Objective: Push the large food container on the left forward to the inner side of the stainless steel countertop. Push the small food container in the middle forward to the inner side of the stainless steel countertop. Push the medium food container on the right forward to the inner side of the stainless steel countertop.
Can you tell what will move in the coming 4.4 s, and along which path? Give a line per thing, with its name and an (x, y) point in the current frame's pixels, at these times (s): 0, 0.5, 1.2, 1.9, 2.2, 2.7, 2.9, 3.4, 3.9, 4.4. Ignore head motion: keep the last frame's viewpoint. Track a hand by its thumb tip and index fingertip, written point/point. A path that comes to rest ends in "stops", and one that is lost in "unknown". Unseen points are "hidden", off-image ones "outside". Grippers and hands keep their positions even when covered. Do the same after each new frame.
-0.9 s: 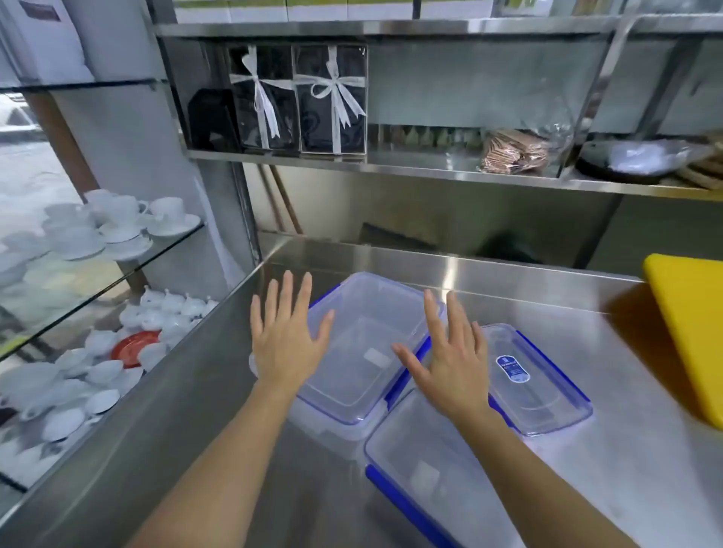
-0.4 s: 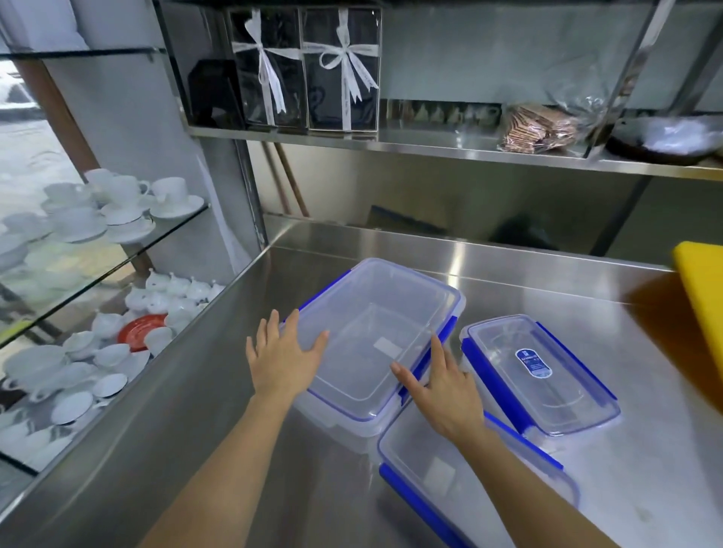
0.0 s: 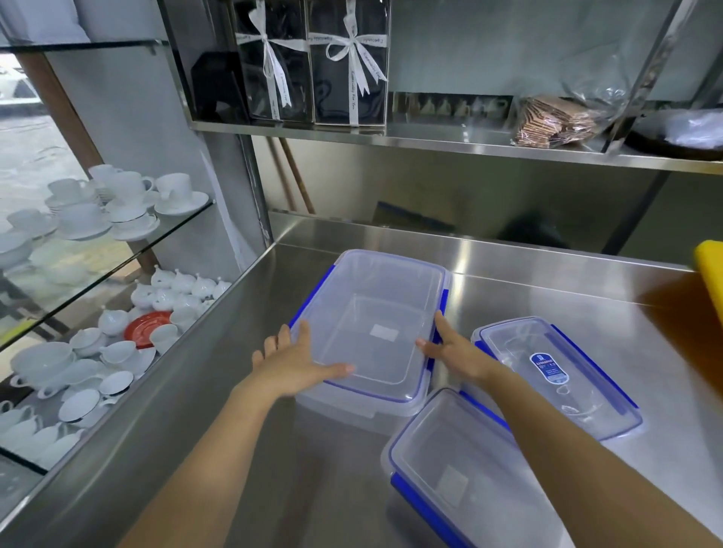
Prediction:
large clear food container with blue clips: (371, 328) (369, 318) (376, 277) (368, 280) stops
small clear food container with blue label: (555, 379) (555, 379) (555, 379) (542, 383) (540, 379) (520, 352) (518, 347) (500, 297) (499, 288) (500, 289)
left hand: (352, 365)/(305, 316) (342, 389)/(309, 312) (357, 322)/(333, 280) (512, 359)/(487, 361) (549, 385)/(524, 372) (524, 407)/(492, 328) (515, 390)/(504, 348) (489, 326)/(485, 303) (491, 320)/(487, 296) (463, 380)/(447, 356)
right hand: (414, 337)/(428, 307) (380, 397)/(380, 328) (392, 331)/(398, 291) (536, 350)/(551, 330) (533, 376)/(559, 344) (534, 420)/(541, 339) (535, 410)/(542, 339) (515, 336)/(527, 302) (513, 323)/(531, 294) (496, 389)/(497, 372)

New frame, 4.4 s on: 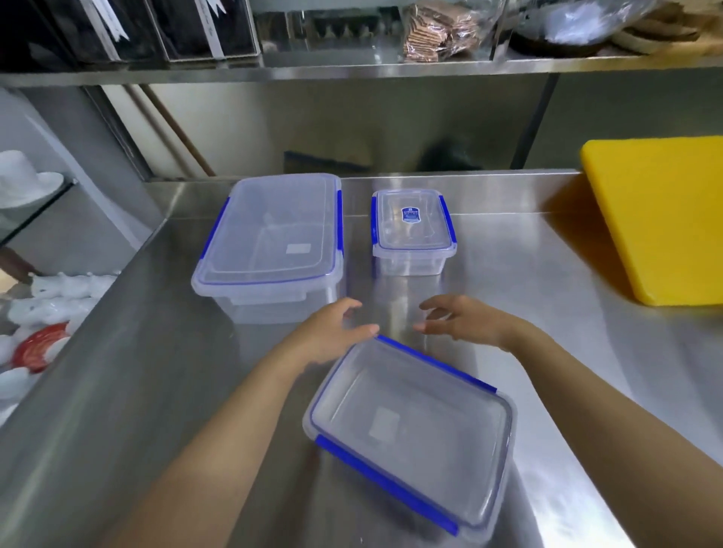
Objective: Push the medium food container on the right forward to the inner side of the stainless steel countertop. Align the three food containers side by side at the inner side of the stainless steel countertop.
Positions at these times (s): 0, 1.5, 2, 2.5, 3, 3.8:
medium clear food container with blue clips: (411, 432) (503, 340) (511, 255) (505, 223) (539, 222) (547, 217)
left hand: (378, 325)/(363, 303) (499, 391)/(472, 316) (502, 295)/(494, 260) (509, 271)/(489, 228) (534, 275)/(517, 230) (415, 232)/(382, 224)
right hand: (412, 325)/(415, 307) (537, 408)/(554, 311) (539, 289)/(543, 260) (533, 247)/(537, 218) (563, 250)/(568, 222) (436, 252)/(441, 225)

